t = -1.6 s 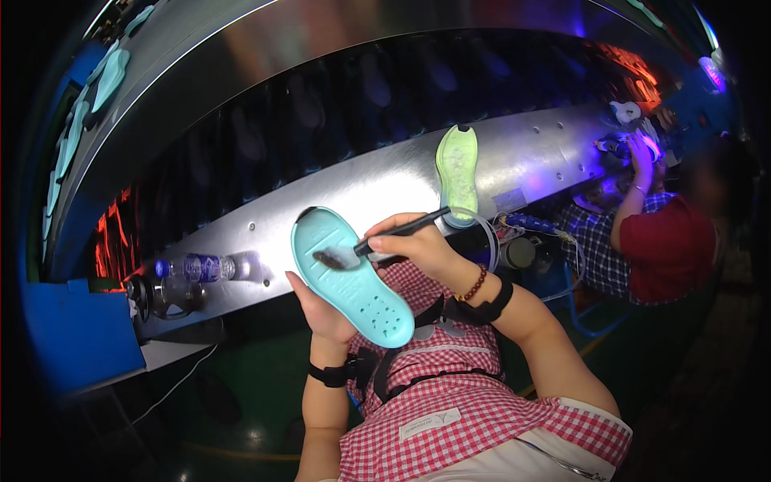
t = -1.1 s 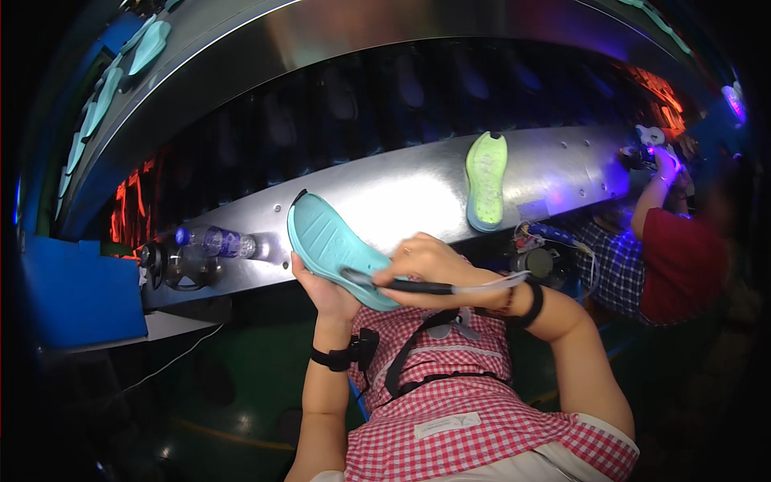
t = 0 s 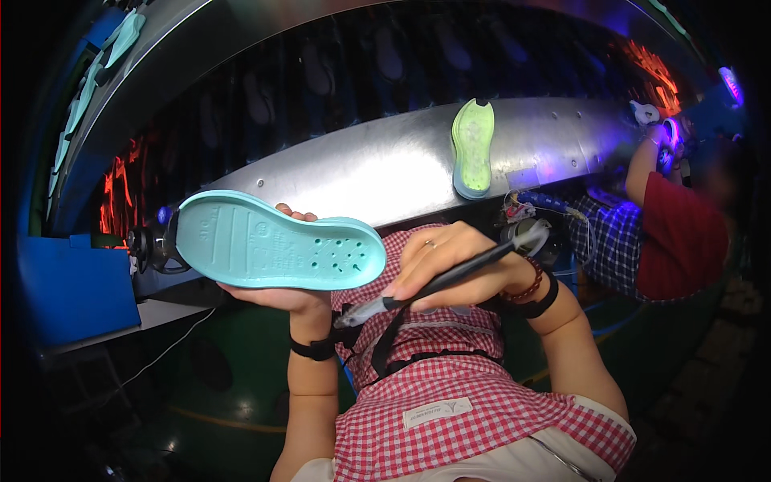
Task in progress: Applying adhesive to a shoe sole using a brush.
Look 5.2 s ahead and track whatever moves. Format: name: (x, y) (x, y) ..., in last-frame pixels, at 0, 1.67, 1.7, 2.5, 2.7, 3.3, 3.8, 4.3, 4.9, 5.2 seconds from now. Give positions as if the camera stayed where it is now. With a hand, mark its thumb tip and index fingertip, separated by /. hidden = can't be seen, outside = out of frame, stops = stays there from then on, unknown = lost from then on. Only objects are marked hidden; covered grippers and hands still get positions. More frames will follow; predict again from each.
black-handled glue brush with tube: (422, 287) (450, 244) (448, 243) (407, 223) (388, 276) (409, 247) (426, 248) (413, 250) (417, 280) (427, 275)
turquoise shoe sole: (279, 245) (377, 237) (373, 237) (338, 250) (322, 237) (297, 233) (267, 226) (299, 185) (308, 158) (387, 211)
left hand: (215, 280)/(245, 197) (312, 238)/(350, 230) (307, 237)/(347, 229) (270, 224)/(333, 189) (256, 231)/(305, 190) (214, 248)/(267, 179) (177, 266)/(236, 168) (250, 238)/(296, 181) (240, 215)/(292, 168) (328, 210)/(367, 196)
right hand: (418, 311)/(401, 297) (453, 269)/(432, 261) (452, 261)/(431, 251) (392, 237)/(383, 225) (377, 282)/(369, 270) (401, 273)/(384, 253) (420, 276)/(399, 258) (400, 273)/(386, 251) (403, 302)/(390, 291) (433, 297)/(408, 290)

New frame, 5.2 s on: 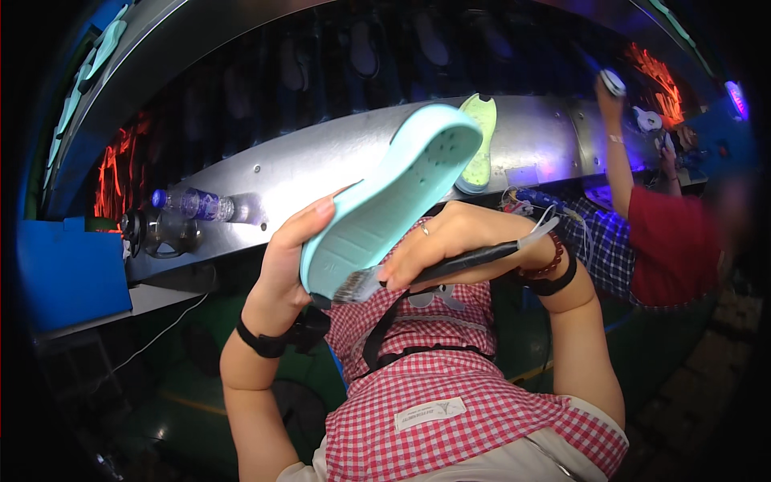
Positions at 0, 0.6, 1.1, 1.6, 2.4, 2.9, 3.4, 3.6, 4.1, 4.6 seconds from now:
black-handled glue brush with tube: (424, 270) (460, 254) (401, 232) (392, 217) (373, 178) (364, 235) (386, 182) (389, 227) (464, 155) (455, 147)
turquoise shoe sole: (385, 202) (370, 225) (362, 197) (348, 180) (339, 193) (329, 182) (328, 186) (311, 181) (135, 9) (126, 15)
left hand: (326, 199)/(366, 186) (332, 217)/(359, 210) (307, 204)/(345, 192) (301, 200)/(334, 184) (306, 201)/(337, 186) (289, 195)/(321, 182) (284, 204)/(324, 186) (249, 206)/(286, 182) (108, 19)/(137, 18) outside
right hand: (428, 292)/(403, 284) (456, 264)/(430, 263) (392, 247)/(374, 237) (381, 223)/(369, 213) (363, 194)/(361, 164) (365, 252)/(350, 225) (386, 187)/(364, 168) (414, 221)/(377, 219) (493, 156)/(464, 137) (459, 173)/(455, 154)

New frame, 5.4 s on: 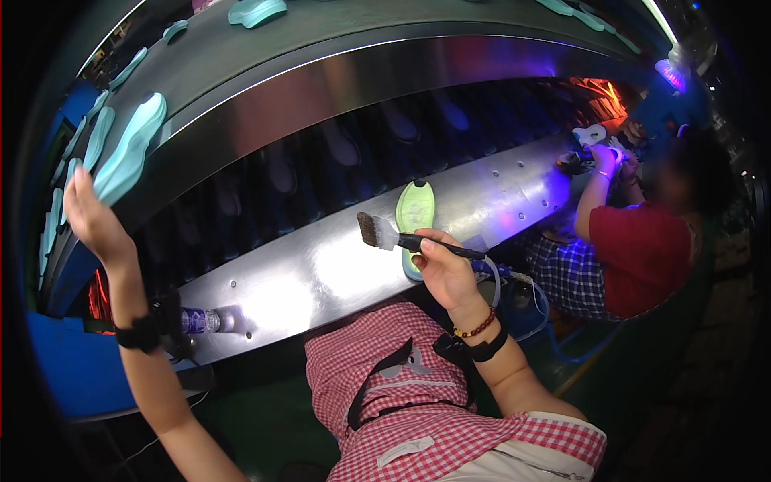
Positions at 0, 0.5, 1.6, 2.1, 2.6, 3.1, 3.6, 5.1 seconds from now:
black-handled glue brush with tube: (419, 243) (366, 282) (360, 338) (336, 340) (351, 328) (343, 351) (363, 357) (358, 321)
turquoise shoe sole: (130, 149) (286, 324) (294, 335) (285, 334) (248, 339) (248, 306) (335, 307) (316, 334)
left hand: (81, 171)/(82, 163) (261, 331)/(303, 316) (246, 334)/(281, 303) (235, 346)/(264, 303) (202, 361)/(223, 304) (231, 350)/(255, 303) (288, 325)/(319, 312) (256, 325)/(301, 292)
right hand: (425, 243)/(417, 230) (372, 279)/(362, 267) (360, 355)/(345, 347) (335, 356)/(319, 344) (351, 351)/(333, 337) (344, 360)/(329, 348) (363, 371)/(342, 364) (350, 336)/(339, 324)

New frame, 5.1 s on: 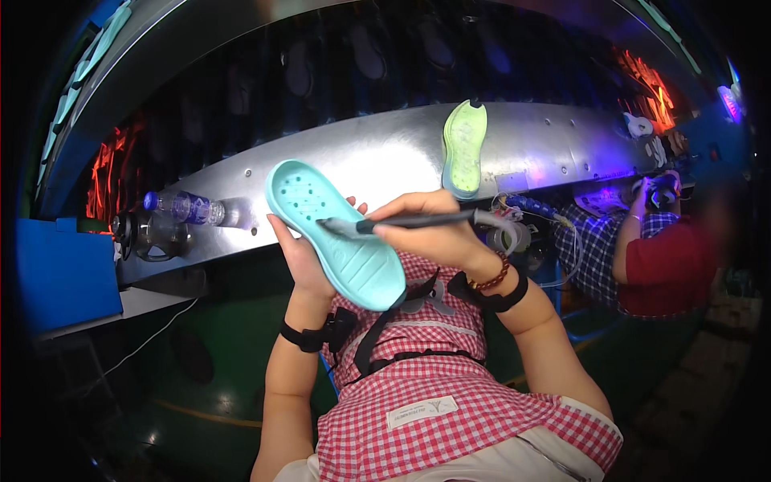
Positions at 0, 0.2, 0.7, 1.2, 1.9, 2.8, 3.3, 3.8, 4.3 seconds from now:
black-handled glue brush with tube: (395, 222) (403, 288) (396, 258) (375, 246) (394, 257) (427, 261) (432, 241) (380, 202) (400, 158)
turquoise shoe sole: (335, 235) (304, 231) (267, 227) (285, 174) (285, 161) (370, 237) (349, 220) (354, 193) (326, 181)
left hand: (264, 216)/(326, 184) (232, 226)/(289, 179) (188, 249)/(240, 170) (236, 239)/(279, 179) (229, 231)/(282, 177) (326, 228)/(352, 232) (304, 217)/(333, 215) (317, 215)/(335, 196) (288, 198)/(322, 185)
right hand: (381, 239)/(370, 223) (399, 300)/(382, 288) (390, 281)/(371, 260) (376, 250)/(359, 233) (386, 279)/(366, 263) (429, 274)/(406, 271) (432, 260)/(407, 249) (360, 211)/(357, 212) (384, 154)/(377, 146)

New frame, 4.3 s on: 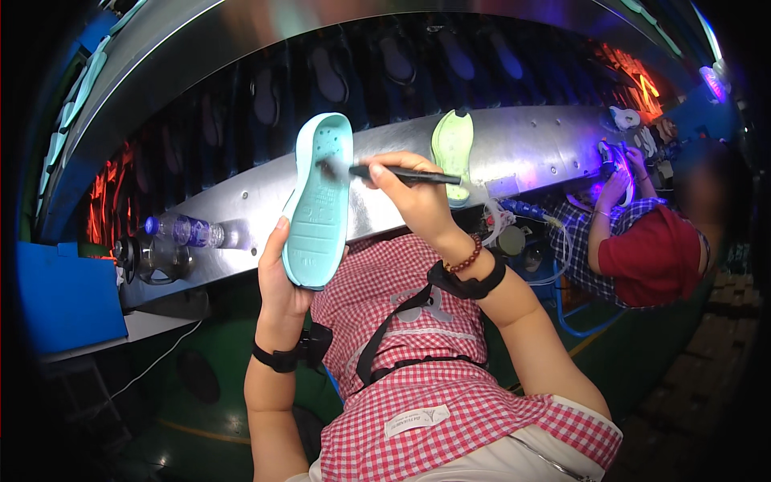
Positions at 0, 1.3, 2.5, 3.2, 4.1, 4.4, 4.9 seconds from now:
black-handled glue brush with tube: (388, 174) (441, 188) (428, 184) (381, 273) (390, 277) stops
turquoise shoe sole: (319, 200) (121, 40) (121, 40) (121, 40) hidden hidden hidden
turquoise shoe sole: hidden outside (298, 219) (307, 241) (263, 248) (257, 242) (291, 192)
left hand: (284, 219)/(316, 204) outside (255, 218)/(304, 198) (255, 243)/(297, 212) (197, 277)/(235, 203) (191, 273)/(233, 194) (261, 253)/(302, 214)
right hand: (372, 171)/(366, 164) (434, 196)/(430, 180) (431, 188)/(422, 172) (378, 288)/(364, 277) (384, 295)/(367, 283) stops

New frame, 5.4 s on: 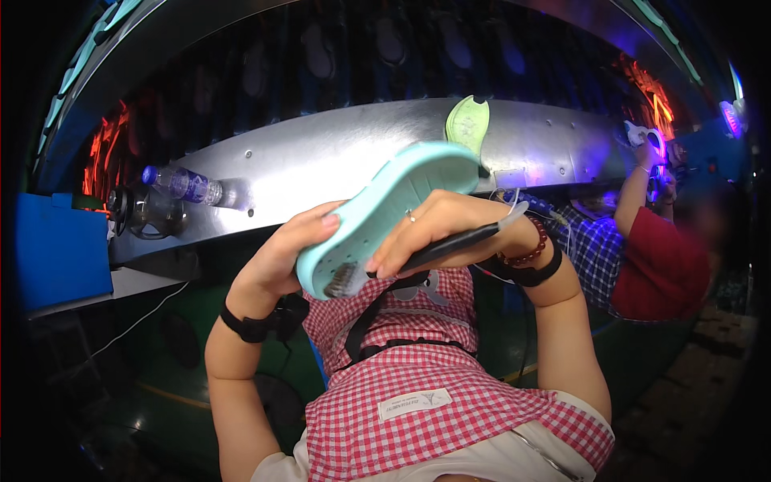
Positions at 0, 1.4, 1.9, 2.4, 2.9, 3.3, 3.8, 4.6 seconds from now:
black-handled glue brush with tube: (412, 259) (405, 251) (403, 258) (389, 218) (380, 237) (391, 224) (422, 262) (434, 223)
turquoise shoe sole: (383, 213) (308, 222) (274, 209) (256, 187) (291, 145) (299, 132) (366, 204) (343, 205)
left hand: (330, 215)/(366, 208) (237, 208)/(299, 166) (189, 225)/(239, 154) (176, 200)/(231, 141) (241, 198)/(287, 148) (238, 186)/(289, 145) (316, 201)/(347, 197) (301, 203)/(328, 197)
right hand: (413, 277)/(391, 274) (386, 273)/(370, 257) (392, 279)/(371, 263) (389, 225)/(373, 210) (370, 251)/(356, 233) (376, 241)/(359, 221) (410, 279)/(388, 274) (425, 244)/(404, 233)

